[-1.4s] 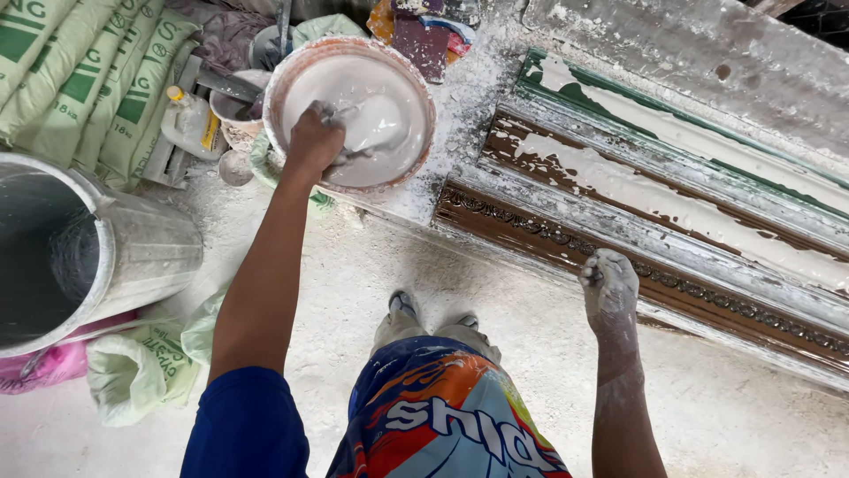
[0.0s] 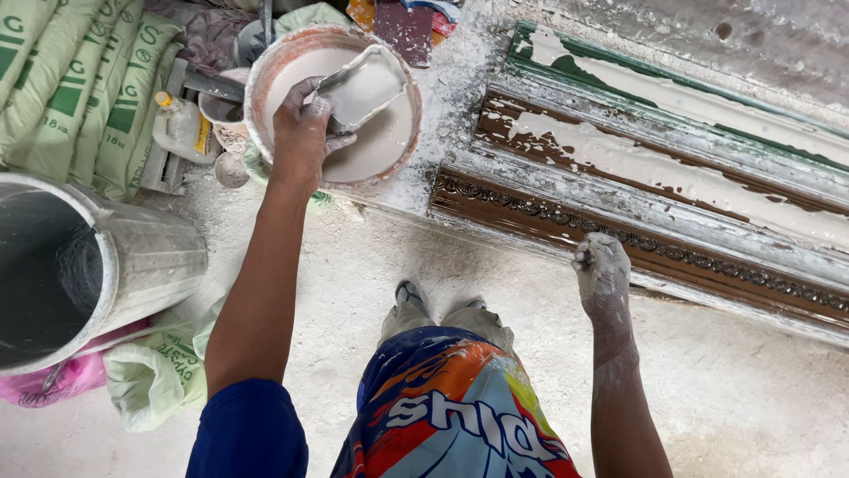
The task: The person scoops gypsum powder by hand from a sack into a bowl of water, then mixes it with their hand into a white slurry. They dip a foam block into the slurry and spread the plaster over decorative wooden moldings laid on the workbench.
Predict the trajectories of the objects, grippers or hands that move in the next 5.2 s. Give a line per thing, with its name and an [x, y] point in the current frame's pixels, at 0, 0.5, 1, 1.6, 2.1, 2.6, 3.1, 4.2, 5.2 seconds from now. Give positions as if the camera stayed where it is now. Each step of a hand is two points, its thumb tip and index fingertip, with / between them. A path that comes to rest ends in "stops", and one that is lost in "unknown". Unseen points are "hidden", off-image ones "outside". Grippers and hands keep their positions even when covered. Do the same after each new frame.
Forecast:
small plaster-coated plastic scoop: [361, 89] [472, 167] [453, 190] [442, 186] [437, 188] [481, 195] [609, 230] outside outside
left hand: [331, 103]/[329, 83] [440, 168]/[443, 157] [433, 190]/[428, 179] [423, 189]/[419, 178] [423, 201]/[415, 173] [470, 199]/[463, 175] [601, 226]/[600, 205] outside outside
right hand: [595, 242]/[594, 238] [608, 267]/[609, 263] [585, 259]/[585, 256] [589, 264]/[588, 261] [601, 278]/[600, 276] [626, 296]/[624, 292] [735, 380]/[735, 374] outside outside

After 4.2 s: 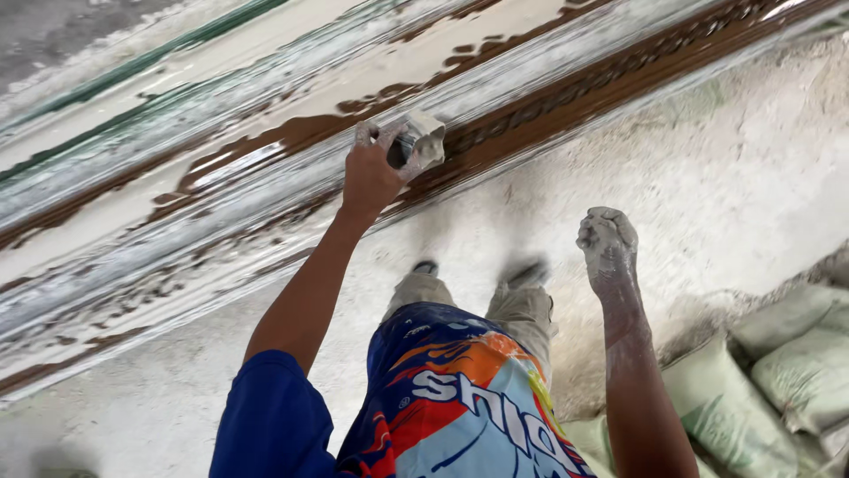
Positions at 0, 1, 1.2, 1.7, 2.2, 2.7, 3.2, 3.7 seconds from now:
small plaster-coated plastic scoop: [414, 143] outside [739, 0] [539, 91] [281, 212] [65, 317] outside outside
left hand: [418, 158]/[403, 123] [778, 22]/outside [753, 31]/outside [559, 89]/[528, 89] [320, 204]/[297, 204] [87, 305]/[45, 312] outside outside
right hand: [596, 220]/[595, 213] outside/[759, 5] outside/[760, 1] outside [400, 107]/[399, 114] [183, 149]/[181, 158] [8, 161]/[3, 167] outside

